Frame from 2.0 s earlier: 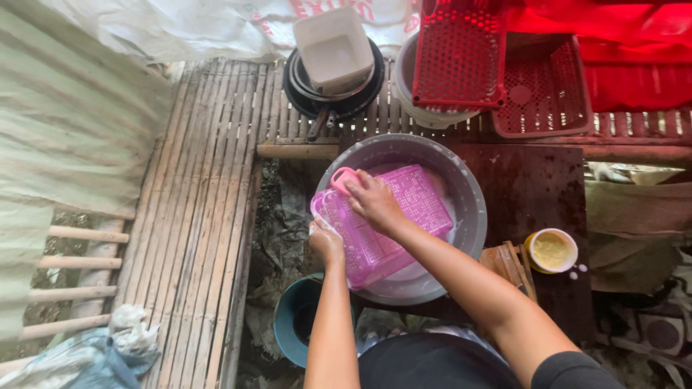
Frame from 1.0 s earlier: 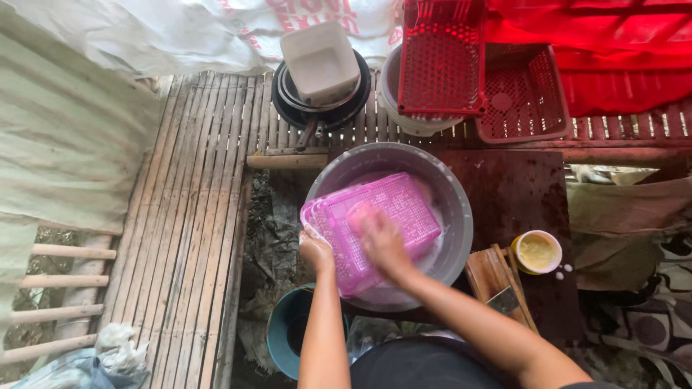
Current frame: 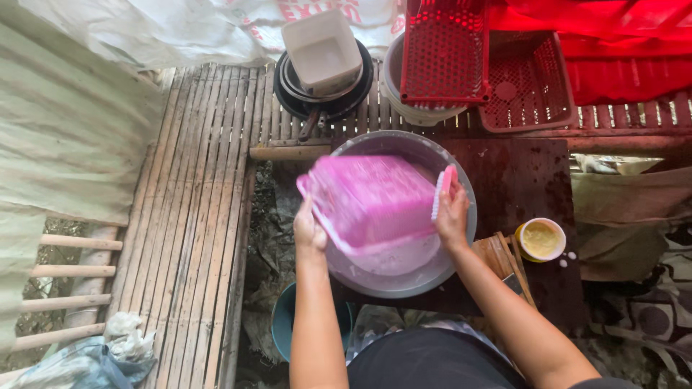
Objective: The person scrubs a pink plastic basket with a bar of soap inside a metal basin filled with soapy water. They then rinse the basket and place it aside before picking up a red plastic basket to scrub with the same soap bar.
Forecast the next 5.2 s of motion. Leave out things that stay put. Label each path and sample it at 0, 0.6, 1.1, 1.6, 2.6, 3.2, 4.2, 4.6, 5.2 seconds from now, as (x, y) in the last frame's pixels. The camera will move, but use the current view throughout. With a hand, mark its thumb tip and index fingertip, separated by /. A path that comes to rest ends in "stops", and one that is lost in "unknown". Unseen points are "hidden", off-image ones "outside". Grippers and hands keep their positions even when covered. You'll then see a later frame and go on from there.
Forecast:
pink plastic basket: (370, 202) (364, 181) (367, 181) (369, 206) (359, 208) (379, 204) (382, 220) (382, 224) (386, 226)
pink scrub brush: (443, 191) (385, 220) (363, 226) (366, 157) (363, 149) (353, 155) (386, 159) (365, 169) (393, 148)
left hand: (307, 190)/(319, 178) (327, 173)/(333, 165) (323, 172)/(330, 158) (344, 175)/(362, 175) (318, 173)/(317, 166) (310, 161)/(313, 188) (310, 180)/(330, 183) (312, 180)/(331, 182) (332, 175)/(332, 180)
right hand: (442, 187)/(449, 175) (390, 240)/(383, 220) (381, 249)/(369, 231) (374, 181)/(370, 154) (372, 165)/(367, 149) (360, 181)/(358, 164) (389, 184)/(383, 163) (373, 193)/(363, 181) (391, 169)/(391, 135)

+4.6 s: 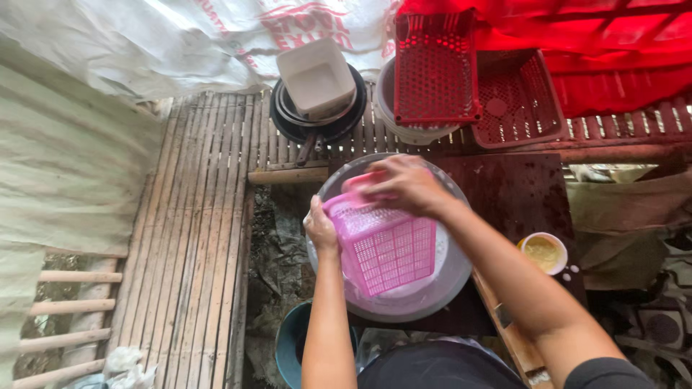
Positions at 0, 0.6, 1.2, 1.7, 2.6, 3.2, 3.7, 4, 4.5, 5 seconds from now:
pink plastic basket: (384, 240) (388, 242) (379, 241) (390, 228) (377, 234) (394, 228) (395, 232) (382, 222) (376, 218) (386, 215)
pink scrub brush: (365, 187) (392, 166) (358, 191) (438, 180) (380, 175) (403, 167) (401, 178) (418, 172) (387, 201) hidden
left hand: (313, 199)/(332, 201) (333, 194)/(333, 199) (330, 176)/(334, 188) (321, 181)/(331, 191) (346, 188)/(348, 206) (338, 199)/(349, 216) (336, 202)/(345, 216) (327, 208)/(345, 231) (335, 211)/(345, 226) (334, 213)/(344, 234)
right hand: (373, 210)/(364, 199) (390, 186)/(390, 153) (368, 216)/(364, 182) (436, 198)/(440, 170) (380, 209)/(377, 176) (409, 193)/(408, 168) (403, 203)/(399, 183) (405, 187)/(407, 165) (382, 218)/(394, 191) (428, 202)/(428, 192)

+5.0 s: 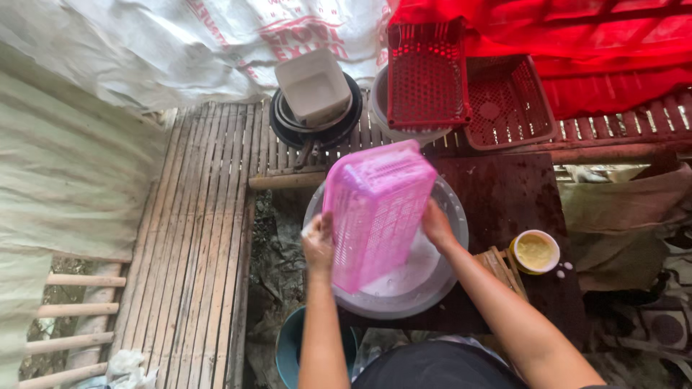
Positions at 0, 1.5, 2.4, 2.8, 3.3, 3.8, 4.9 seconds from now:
pink plastic basket: (376, 214) (324, 78) (320, 67) (319, 59) (320, 65) (291, 86) (258, 68)
white square plastic container: (313, 86) (313, 86) (313, 86) (313, 86) (313, 86) (313, 86) (305, 37)
left hand: (325, 213)/(336, 234) (356, 171)/(339, 158) (328, 137)/(314, 133) (337, 141)/(331, 137) (335, 141)/(329, 137) (316, 138)/(306, 133) (292, 124)/(276, 130)
right hand: (419, 203)/(419, 193) (359, 132)/(357, 135) (343, 131)/(351, 120) (348, 125)/(354, 109) (350, 125)/(354, 121) (349, 122)/(347, 117) (329, 112)/(328, 107)

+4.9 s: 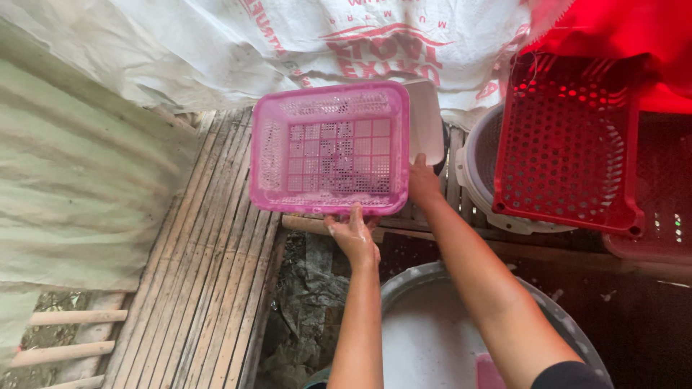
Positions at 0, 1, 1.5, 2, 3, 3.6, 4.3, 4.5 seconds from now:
pink plastic basket: (330, 149) (296, 168) (358, 163) (352, 137) (373, 149) stops
white square plastic container: (424, 124) (440, 93) (387, 99) (407, 126) (425, 135) stops
bright red perforated plastic basket: (570, 144) (570, 144) (570, 144) (570, 144) (574, 222) (489, 318) outside outside
left hand: (358, 206)/(334, 205) (333, 211)/(308, 216) (394, 187)/(373, 185) (404, 191)/(392, 174) (462, 275)/(450, 242) (340, 387)/(373, 324) outside outside
right hand: (403, 176)/(402, 166) (412, 139)/(418, 137) (403, 153)/(400, 148) (401, 185)/(392, 165) (528, 269)/(504, 248) outside (499, 356)/(506, 326) (520, 348)/(521, 327)

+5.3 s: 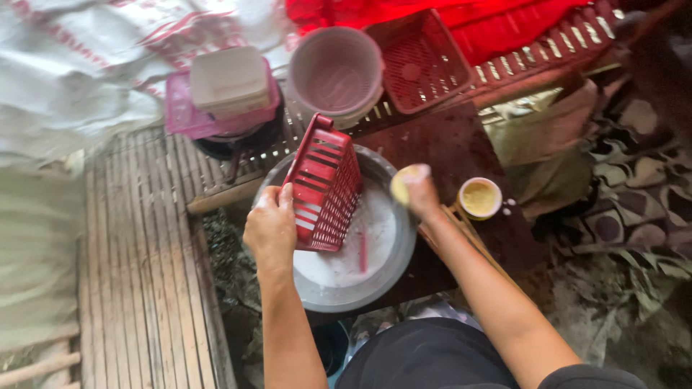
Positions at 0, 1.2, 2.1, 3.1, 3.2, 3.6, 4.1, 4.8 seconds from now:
bright red perforated plastic basket: (322, 186) (325, 184) (289, 195) (304, 198) (302, 197) (315, 204) (315, 210) (309, 230)
yellow soapy sponge: (404, 185) (471, 197) (374, 211) (285, 180) (283, 188) (295, 180) (297, 153) (293, 169)
left hand: (289, 185)/(282, 193) (280, 188)/(275, 194) (243, 206)/(241, 199) (272, 190)/(269, 175) (269, 187)/(267, 172) (277, 185)/(278, 175) (275, 173)/(277, 174) (281, 170)/(280, 168)
right hand: (413, 179)/(414, 172) (469, 205)/(471, 198) (363, 222)/(361, 212) (277, 179)/(275, 155) (285, 205)/(279, 185) (290, 185)/(294, 167) (294, 161)/(298, 156) (290, 182)/(284, 166)

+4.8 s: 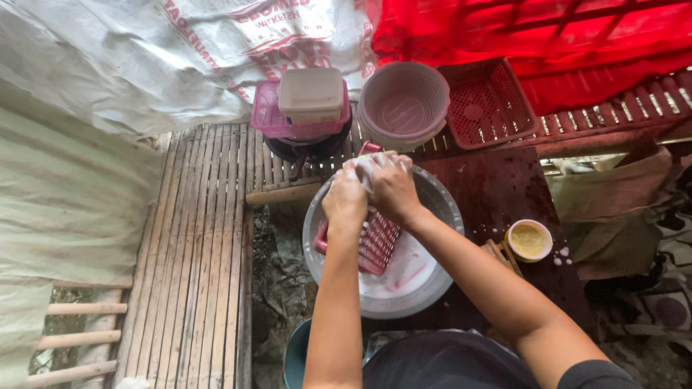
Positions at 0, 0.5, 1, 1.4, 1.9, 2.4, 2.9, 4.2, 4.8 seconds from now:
bright red perforated plastic basket: (368, 227) (361, 235) (341, 233) (327, 224) (338, 213) (339, 215) (356, 230) (345, 224) (349, 227)
yellow soapy sponge: (368, 169) (383, 157) (381, 168) (385, 176) (428, 222) (394, 186) (365, 174) (384, 189) (391, 190)
left hand: (355, 169)/(352, 168) (369, 168)/(367, 168) (361, 156)/(359, 174) (367, 157)/(357, 173) (347, 165)/(340, 179) (333, 152)/(337, 173) (338, 152)/(341, 169) (328, 158)/(325, 172) (333, 162)/(331, 175)
right hand: (361, 180)/(361, 164) (376, 166)/(373, 159) (376, 181)/(374, 164) (380, 195)/(374, 170) (417, 229)/(418, 220) (391, 192)/(395, 182) (371, 186)/(370, 169) (389, 197)/(381, 182) (384, 192)/(383, 186)

